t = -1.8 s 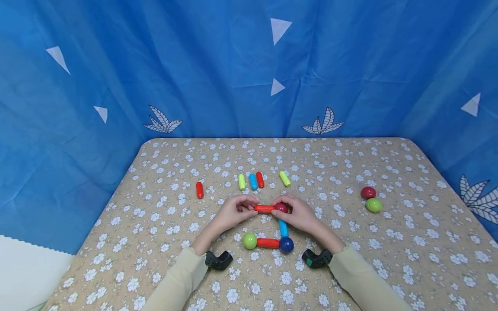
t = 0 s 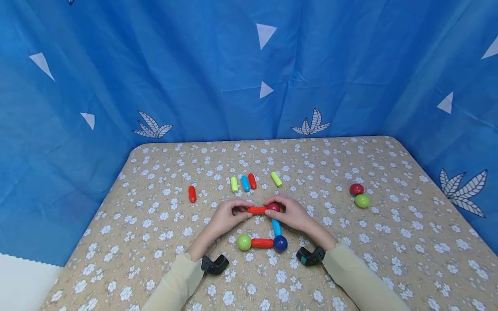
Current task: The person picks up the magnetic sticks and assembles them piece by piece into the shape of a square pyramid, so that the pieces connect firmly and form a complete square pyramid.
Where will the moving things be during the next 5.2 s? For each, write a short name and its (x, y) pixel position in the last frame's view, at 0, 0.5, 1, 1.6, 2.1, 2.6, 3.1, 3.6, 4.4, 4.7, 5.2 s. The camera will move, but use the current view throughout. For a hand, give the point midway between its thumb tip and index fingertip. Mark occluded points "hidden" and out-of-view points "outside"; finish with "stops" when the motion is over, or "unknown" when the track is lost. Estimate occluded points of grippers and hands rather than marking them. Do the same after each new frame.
green magnetic ball: (362, 200) (362, 200) (362, 200) (362, 200) (362, 200) (362, 200) (362, 200) (360, 202) (308, 194) (260, 200) (243, 210)
left hand: (253, 212) (252, 211) (242, 214) (248, 243) stops
right hand: (264, 209) (265, 209) (266, 210) (266, 210) (267, 209) (268, 210) (353, 185) (362, 203) (306, 196) (258, 201) (240, 213)

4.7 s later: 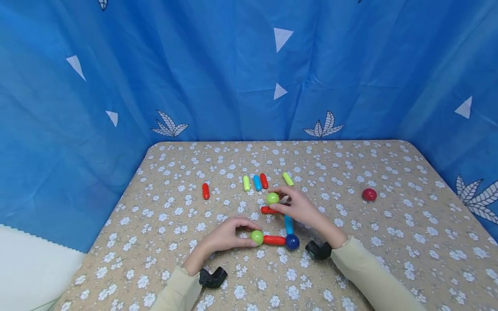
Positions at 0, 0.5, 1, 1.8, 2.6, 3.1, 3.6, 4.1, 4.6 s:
green magnetic ball: (272, 199) (255, 208) (254, 210) (258, 203) stops
left hand: (258, 239) (258, 240) (258, 239) (258, 239) (259, 239) (259, 239) (259, 238) (255, 230) (248, 180)
right hand: (270, 200) (252, 211) (251, 213) (266, 206) (270, 205) (284, 205) stops

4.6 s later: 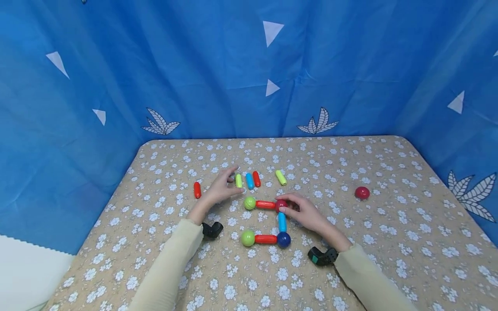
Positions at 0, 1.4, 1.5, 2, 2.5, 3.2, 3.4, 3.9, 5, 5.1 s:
yellow-green magnetic stick: (239, 181) (226, 194) (228, 201) (239, 214) (246, 217) (248, 217) stops
left hand: (240, 178) (224, 196) (228, 200) (238, 212) (245, 217) (247, 218) (248, 219) (247, 214) (237, 210) (239, 211)

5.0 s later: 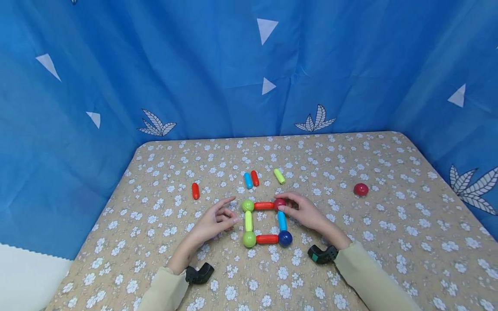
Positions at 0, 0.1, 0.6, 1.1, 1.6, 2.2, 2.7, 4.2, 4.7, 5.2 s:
red magnetic stick: (195, 191) (195, 191) (195, 191) (195, 191) (195, 191) (197, 191) (202, 193) (249, 222) stops
left hand: (236, 210) (237, 211) (245, 220) (246, 220) (187, 188) (194, 185) (200, 190) (250, 222) (250, 229) (250, 232)

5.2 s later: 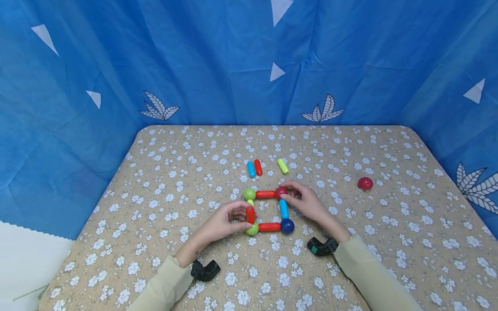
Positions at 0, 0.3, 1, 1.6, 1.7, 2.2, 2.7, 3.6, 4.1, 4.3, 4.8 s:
red magnetic stick: (265, 194) (265, 194) (265, 194) (265, 194) (265, 194) (262, 195) (252, 198) (252, 203) stops
green magnetic ball: (249, 194) (249, 194) (249, 194) (249, 194) (249, 194) (246, 196) (242, 210) (251, 219) stops
yellow-green magnetic stick: (250, 202) (250, 202) (250, 202) (250, 202) (250, 202) (248, 208) (255, 220) (268, 219) stops
red magnetic stick: (251, 214) (251, 215) (251, 216) (251, 215) (251, 215) (251, 217) (268, 221) (283, 212) stops
left hand: (252, 222) (253, 222) (251, 221) (244, 189) (248, 189) (249, 195) (241, 210) (247, 221) (247, 222) (247, 222) (242, 194)
right hand: (280, 191) (281, 191) (281, 192) (289, 222) (288, 226) (288, 225) (292, 205) (283, 184) stops

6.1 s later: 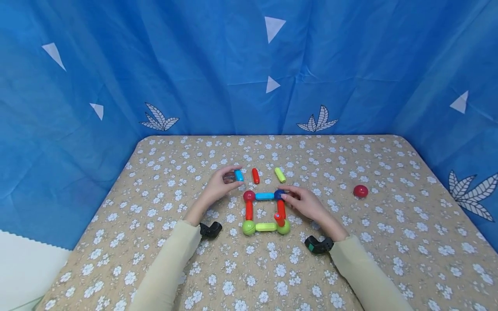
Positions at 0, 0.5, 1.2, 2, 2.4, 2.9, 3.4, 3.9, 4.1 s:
blue magnetic stick: (239, 176) (236, 188) (244, 208) (248, 211) stops
left hand: (242, 175) (236, 186) (246, 203) (251, 209) (253, 213) (253, 215) (248, 213) (238, 195) (239, 190)

